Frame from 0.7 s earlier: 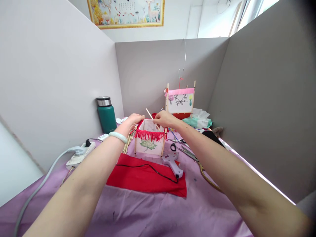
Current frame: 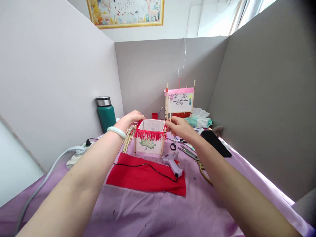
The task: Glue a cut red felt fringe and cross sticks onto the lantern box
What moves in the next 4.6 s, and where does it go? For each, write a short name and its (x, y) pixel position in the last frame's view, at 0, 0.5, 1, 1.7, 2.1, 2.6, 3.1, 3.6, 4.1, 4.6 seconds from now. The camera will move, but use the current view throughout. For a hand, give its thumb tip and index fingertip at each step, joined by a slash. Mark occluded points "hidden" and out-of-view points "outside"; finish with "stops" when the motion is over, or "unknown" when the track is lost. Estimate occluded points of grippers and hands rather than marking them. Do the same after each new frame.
paper lantern box with red fringe: (150, 138) (150, 138) (151, 139) (151, 139) (151, 139) (151, 139) (151, 139) (154, 140) (161, 148) (161, 148)
thin wooden stick: (170, 111) (169, 117) (184, 137) (190, 172) (195, 175) (199, 178) (197, 155) (193, 129) (216, 130) (171, 112)
lavender hot glue gun: (172, 163) (172, 163) (172, 163) (186, 169) (190, 169) stops
red felt sheet: (147, 174) (147, 174) (147, 174) (147, 174) (147, 174) (150, 191) (148, 189) stops
left hand: (145, 121)/(145, 122) (144, 120)/(143, 121) (143, 121)/(141, 119) (135, 129)/(135, 129) (136, 161)/(136, 164) (148, 182)/(145, 178) (141, 142)/(135, 140) (143, 143)/(139, 146) (146, 150)/(144, 150) (145, 118)/(144, 117)
right hand: (165, 123)/(167, 126) (164, 129)/(164, 132) (172, 148)/(181, 154) (188, 176)/(196, 184) (190, 175)/(200, 183) (193, 174)/(202, 182) (182, 150)/(188, 156) (170, 129)/(168, 131) (181, 140)/(183, 136) (173, 124)/(174, 128)

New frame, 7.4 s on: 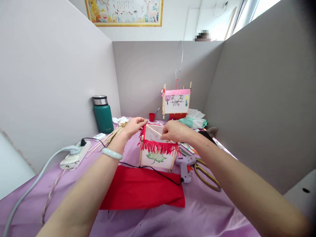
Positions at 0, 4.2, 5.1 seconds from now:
thin wooden stick: (159, 133) (173, 138) (166, 137)
left hand: (148, 122)/(148, 124) (171, 139)/(171, 143) (161, 134)/(161, 138)
right hand: (164, 138)/(166, 141) (185, 169)/(189, 160) unknown

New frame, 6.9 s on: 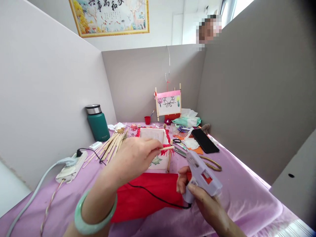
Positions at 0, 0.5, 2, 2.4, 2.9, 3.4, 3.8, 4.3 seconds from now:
thin wooden stick: (163, 149) (160, 154) (159, 155) (160, 155) (160, 155) (156, 148) (128, 136) (139, 140)
lavender hot glue gun: (199, 176) (196, 183) (194, 183) (194, 182) (193, 181) (193, 181) (188, 184) (183, 183)
left hand: (158, 147)/(160, 149) (159, 153)/(162, 154) (158, 154)/(163, 155) (158, 154)/(163, 156) (158, 155)/(162, 157) (154, 149)/(159, 152) (121, 129)/(123, 129) (130, 131)/(132, 132)
right hand: (188, 182)/(180, 172) (188, 188)/(177, 194) (185, 186)/(177, 197) (185, 187)/(178, 197) (183, 185)/(177, 196) (183, 187)/(176, 197) (179, 190)/(173, 203) (173, 189)/(167, 200)

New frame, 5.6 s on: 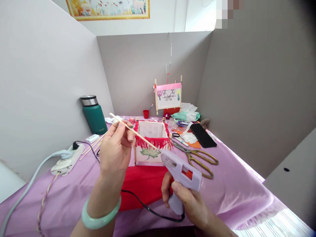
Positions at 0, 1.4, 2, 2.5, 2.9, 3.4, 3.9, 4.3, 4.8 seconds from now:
thin wooden stick: (135, 133) (134, 132) (154, 101) (158, 119) (157, 121) (157, 124) (158, 130) (157, 132) (157, 133)
left hand: (127, 122)/(128, 126) (126, 121)/(123, 126) (153, 105)/(153, 105) (157, 120)/(159, 121) (157, 123)/(159, 124) (157, 125)/(159, 126) (156, 130)/(159, 132) (156, 132)/(158, 135) (156, 133)/(158, 135)
right hand: (169, 182)/(164, 193) (168, 184)/(167, 192) (176, 168)/(183, 176) (181, 140)/(183, 146) (175, 135)/(175, 139) (169, 134)/(168, 133) (167, 141)/(171, 138) (167, 141)/(169, 141) (167, 141)/(169, 141)

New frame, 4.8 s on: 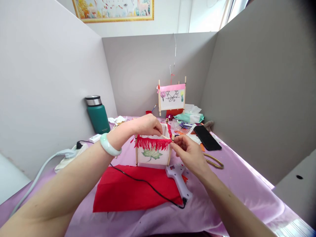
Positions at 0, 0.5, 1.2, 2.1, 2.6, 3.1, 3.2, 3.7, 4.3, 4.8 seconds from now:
thin wooden stick: (161, 135) (160, 134) (155, 132) (154, 129) (154, 129) (153, 128) (153, 128) (153, 128) (161, 124) (161, 124)
left hand: (160, 134)/(161, 137) (161, 134)/(161, 137) (139, 112)/(139, 114) unknown
right hand: (171, 143)/(173, 143) (170, 143)/(172, 143) (170, 144)/(171, 144) (174, 137)/(174, 137) (173, 136)/(171, 135) (173, 134)/(170, 133) (173, 134)/(170, 133) stops

